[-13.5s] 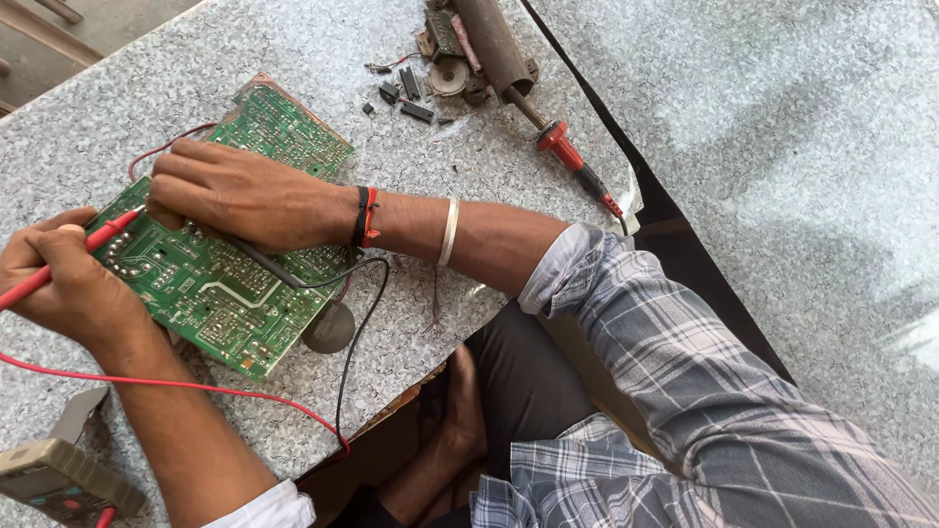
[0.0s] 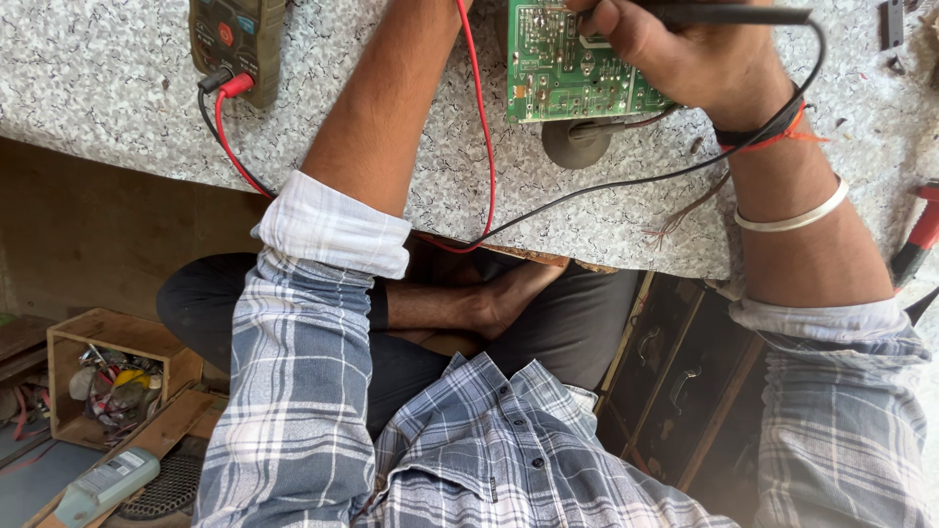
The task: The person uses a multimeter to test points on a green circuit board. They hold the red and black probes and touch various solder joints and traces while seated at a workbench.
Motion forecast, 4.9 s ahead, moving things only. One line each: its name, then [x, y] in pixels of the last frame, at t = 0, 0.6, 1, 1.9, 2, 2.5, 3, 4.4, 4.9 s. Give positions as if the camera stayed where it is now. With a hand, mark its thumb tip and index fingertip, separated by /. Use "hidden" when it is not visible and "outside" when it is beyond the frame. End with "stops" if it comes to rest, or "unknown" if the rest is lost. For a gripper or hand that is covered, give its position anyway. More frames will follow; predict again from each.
red multimeter probe: hidden hidden hidden outside outside outside outside [676, 25] [519, 19]
black multimeter probe: [693, 13] outside outside outside outside outside outside outside outside
green circuit board: [594, 51] [594, 51] [594, 51] [594, 51] [594, 51] [594, 51] [594, 51] [813, 36] [673, 105]
right hand: [620, 12]/[600, 16] outside outside outside outside outside outside outside outside

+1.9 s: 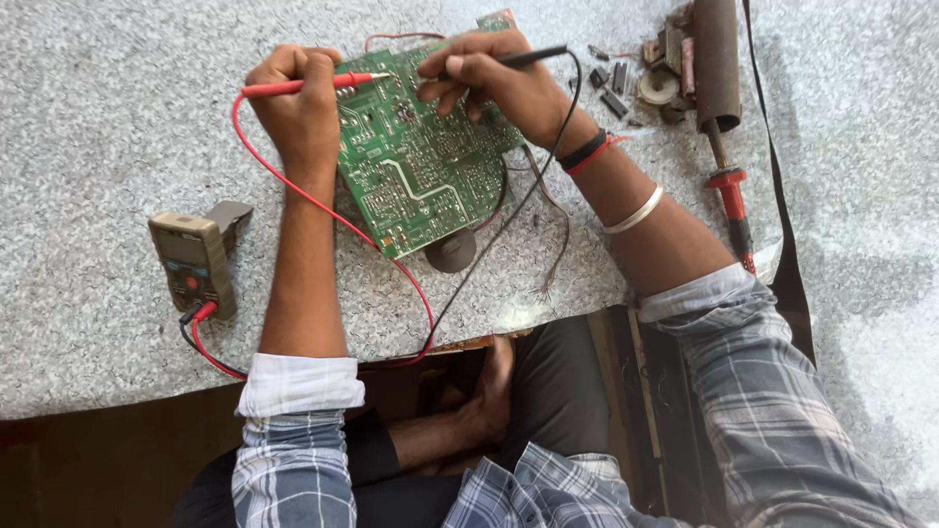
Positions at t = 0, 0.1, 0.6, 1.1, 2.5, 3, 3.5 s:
red multimeter probe: [314, 84] [312, 85] [309, 89] [318, 82] [395, 191] [315, 221] [287, 190]
black multimeter probe: [499, 65] [483, 80] [482, 88] [490, 81] [568, 82] [547, 195] [554, 137]
green circuit board: [425, 142] [425, 142] [425, 142] [425, 142] [440, 155] [398, 196] [397, 179]
left hand: [316, 52]/[320, 91] [316, 55]/[323, 89] [312, 56]/[317, 96] [322, 53]/[328, 89] [401, 176]/[386, 181] [321, 192]/[322, 200] [291, 151]/[267, 133]
right hand: [454, 65]/[426, 71] [444, 76]/[416, 82] [440, 91]/[413, 97] [452, 87]/[424, 91] [544, 43]/outside [529, 143]/[501, 85] [515, 100]/[481, 94]

